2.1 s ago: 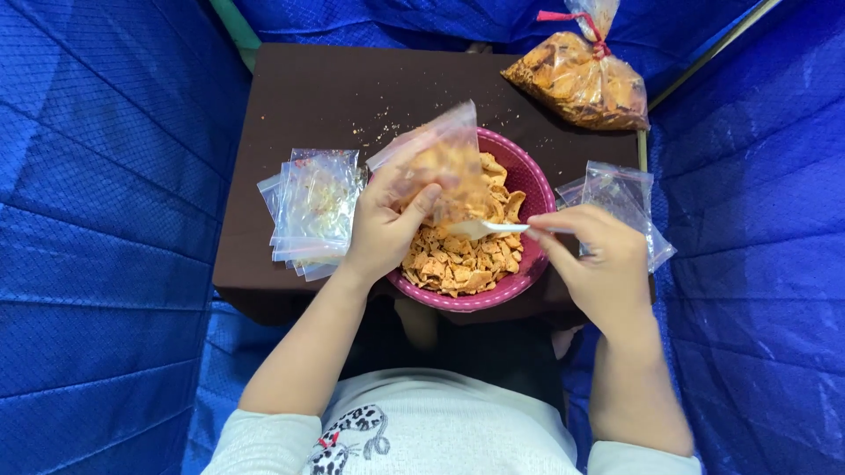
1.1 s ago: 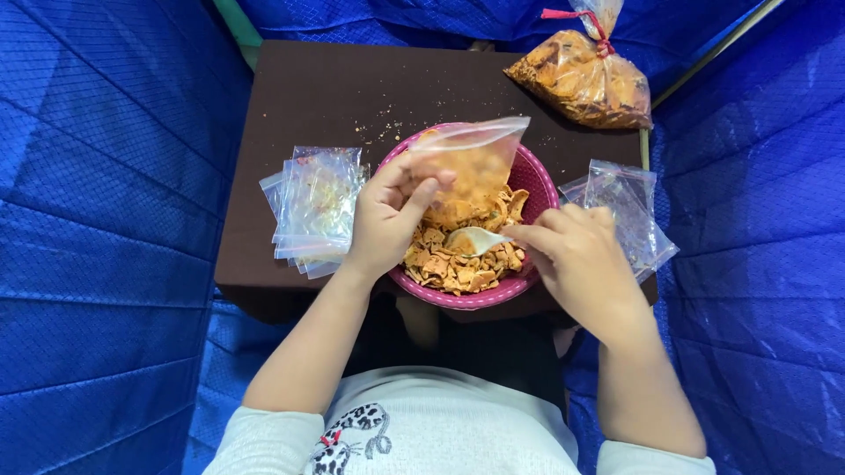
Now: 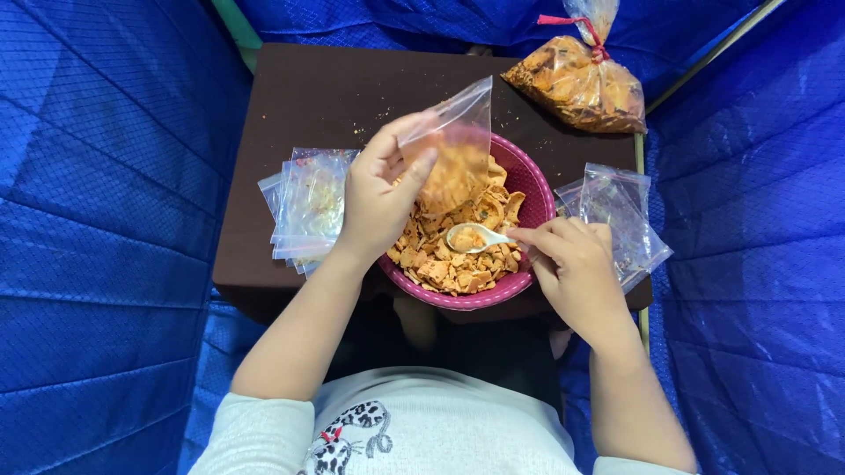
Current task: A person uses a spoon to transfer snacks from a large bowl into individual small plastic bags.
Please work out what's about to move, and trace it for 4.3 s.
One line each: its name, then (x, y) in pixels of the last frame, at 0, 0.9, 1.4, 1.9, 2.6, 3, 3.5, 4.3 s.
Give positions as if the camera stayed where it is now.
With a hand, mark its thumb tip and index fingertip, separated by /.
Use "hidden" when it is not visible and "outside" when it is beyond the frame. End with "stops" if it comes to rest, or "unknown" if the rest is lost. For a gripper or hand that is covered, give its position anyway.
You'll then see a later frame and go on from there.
small clear zip bag with snacks: (448, 148) (457, 199) (461, 202) (466, 204) (474, 188) (484, 180) (486, 173) (467, 193)
white plastic spoon: (483, 237) (545, 152) (504, 159) (482, 186) (491, 170) (505, 167) (505, 169) (469, 176)
left hand: (430, 150)/(427, 108) (464, 193)/(459, 150) (463, 193)/(460, 163) (466, 195)/(466, 164) (471, 231)/(464, 173) (458, 231)/(459, 180) (452, 221)/(458, 206) (463, 226)/(461, 213)
right hand: (528, 246)/(510, 240) (596, 154)/(584, 147) (555, 165)/(541, 151) (488, 206)/(507, 179) (495, 168)/(525, 167) (515, 159)/(550, 157) (517, 163)/(552, 158) (502, 176)/(508, 166)

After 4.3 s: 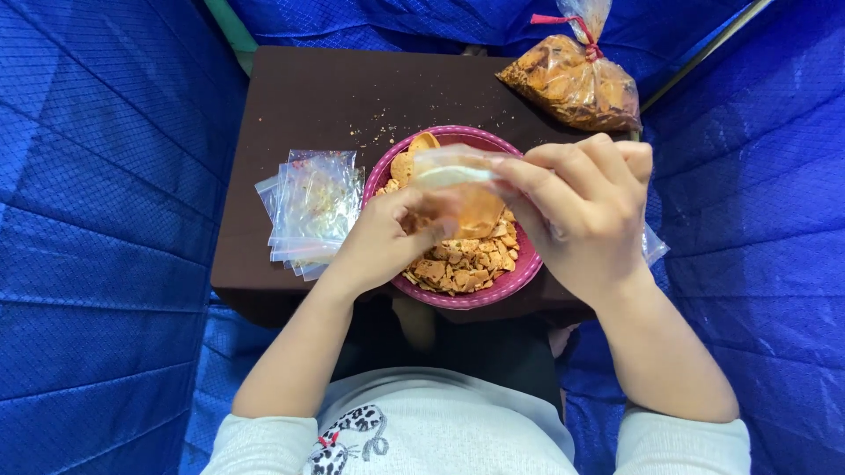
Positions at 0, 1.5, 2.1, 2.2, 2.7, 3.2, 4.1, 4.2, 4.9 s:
small clear zip bag with snacks: (462, 193) (415, 148) (426, 180) (430, 195) (430, 197) (435, 191) (426, 183) (424, 176) (465, 214)
white plastic spoon: (462, 175) (482, 238) (510, 249) (496, 255) (479, 256) (475, 259) (495, 237) (495, 236) (530, 160)
left hand: (458, 225)/(457, 213) (398, 158)/(418, 152) (412, 177)/(413, 164) (411, 177)/(402, 174) (430, 183)/(441, 158) (438, 183)/(452, 165) (421, 167)/(413, 146) (407, 160)/(419, 148) (479, 206)/(474, 173)
right hand: (494, 175)/(501, 166) (510, 240)/(510, 237) (540, 252)/(538, 248) (527, 256)/(527, 254) (506, 260)/(505, 257) (495, 260)/(493, 256) (526, 241)/(522, 239) (524, 241)/(521, 236) (574, 162)/(575, 151)

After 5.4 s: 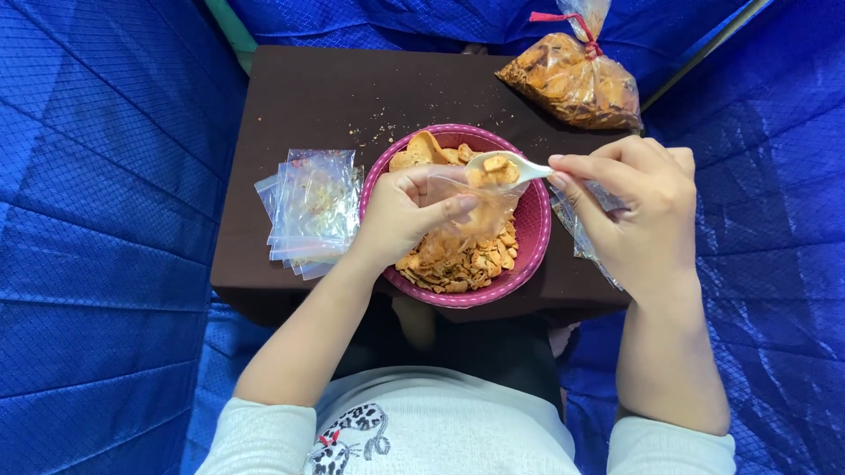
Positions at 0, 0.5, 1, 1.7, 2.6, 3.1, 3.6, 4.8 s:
small clear zip bag with snacks: (466, 214) (470, 219) (464, 209) (477, 187) (401, 130) (444, 157) (433, 152) (446, 184)
white plastic spoon: (515, 170) (491, 192) (477, 195) (482, 173) (532, 207) (501, 248) (497, 249) (523, 134)
left hand: (474, 205)/(475, 179) (474, 201)/(480, 177) (466, 202)/(483, 184) (474, 247)/(488, 196) (423, 192)/(415, 151) (444, 200)/(440, 176) (448, 204)/(440, 163) (448, 203)/(444, 172)
right hand: (554, 172)/(552, 160) (498, 206)/(511, 188) (480, 205)/(504, 195) (506, 168)/(526, 164) (558, 216)/(553, 193) (527, 250)/(524, 244) (526, 254)/(523, 247) (560, 147)/(563, 129)

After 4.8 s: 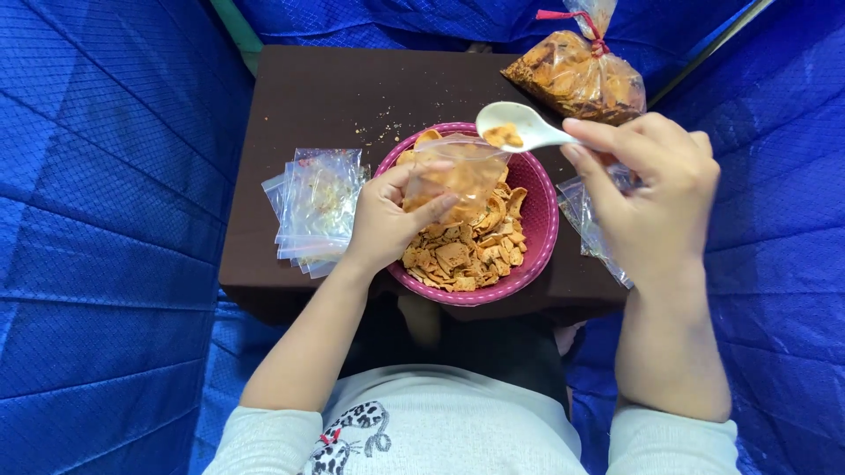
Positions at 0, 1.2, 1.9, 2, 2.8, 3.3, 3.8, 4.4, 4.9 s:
small clear zip bag with snacks: (453, 179) (449, 176) (447, 180) (449, 181) (434, 176) (435, 167) (443, 185) (442, 181) (457, 179)
white plastic spoon: (531, 129) (541, 127) (486, 228) (476, 236) (498, 230) (490, 237) (533, 168) (515, 118) (527, 112)
left hand: (455, 199)/(451, 168) (436, 186)/(453, 175) (440, 176)/(443, 205) (438, 179)/(435, 205) (421, 170)/(428, 162) (418, 170)/(431, 159) (438, 183)/(413, 129) (430, 181)/(420, 136) (448, 171)/(445, 147)
right hand: (568, 142)/(571, 124) (595, 136)/(585, 124) (519, 234)/(511, 226) (503, 239)/(501, 235) (530, 240)/(524, 232) (518, 248)/(512, 241) (563, 176)/(566, 155) (543, 131)/(545, 111) (558, 124)/(562, 104)

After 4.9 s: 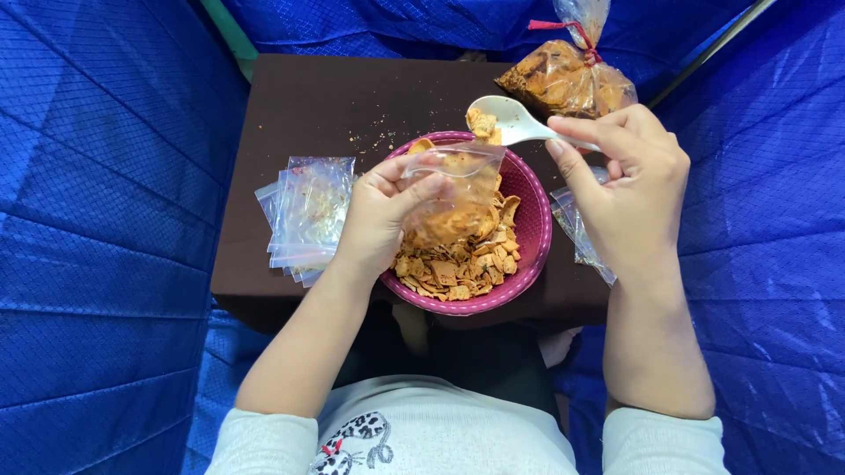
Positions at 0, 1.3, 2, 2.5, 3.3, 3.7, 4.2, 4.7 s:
small clear zip bag with snacks: (452, 191) (465, 210) (481, 196) (427, 162) (410, 154) (426, 175) (437, 191) (433, 187)
white plastic spoon: (520, 125) (475, 182) (513, 158) (574, 174) (535, 219) (514, 242) (494, 254) (493, 256)
left hand: (443, 183)/(439, 159) (450, 220)/(452, 182) (476, 238)/(465, 181) (426, 202)/(415, 187) (411, 180)/(428, 173) (420, 192)/(434, 181) (427, 203)/(436, 198) (429, 195)/(431, 195)
right hand: (552, 138)/(555, 118) (483, 189)/(506, 175) (545, 164)/(563, 145) (600, 183)/(609, 170) (556, 219)/(561, 213) (537, 241)/(539, 237) (520, 255)/(520, 253) (518, 258)/(516, 251)

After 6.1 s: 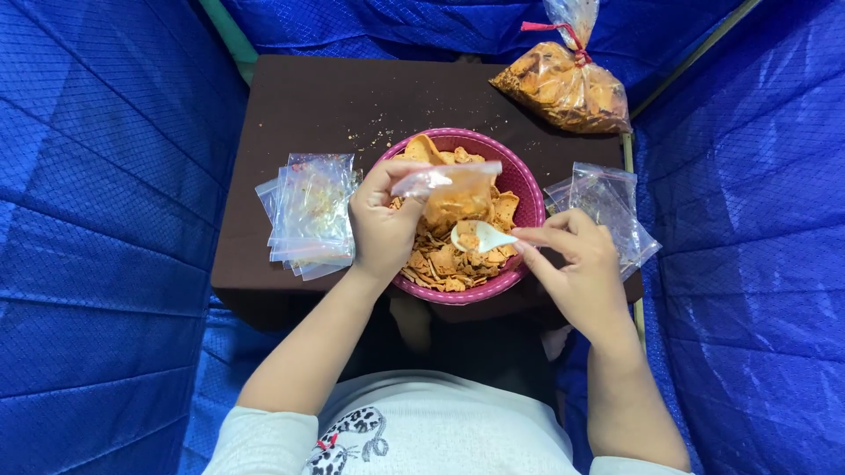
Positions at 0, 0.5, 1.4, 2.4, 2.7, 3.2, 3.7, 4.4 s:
small clear zip bag with snacks: (449, 194) (452, 182) (464, 208) (466, 209) (466, 209) (463, 211) (481, 193) (449, 176)
white plastic spoon: (488, 237) (532, 207) (509, 159) (505, 161) (490, 179) (477, 190) (487, 172) (558, 126)
left hand: (429, 178)/(427, 164) (438, 165)/(436, 155) (459, 187)/(459, 166) (462, 193)/(461, 171) (463, 195)/(463, 171) (463, 196)/(464, 175) (479, 258)/(487, 197) (443, 234)/(453, 204)
right hand: (515, 245)/(511, 232) (565, 215)/(565, 204) (541, 172)/(546, 157) (536, 172)/(539, 158) (519, 183)/(520, 174) (473, 206)/(495, 186) (514, 171)/(531, 167) (599, 143)/(612, 128)

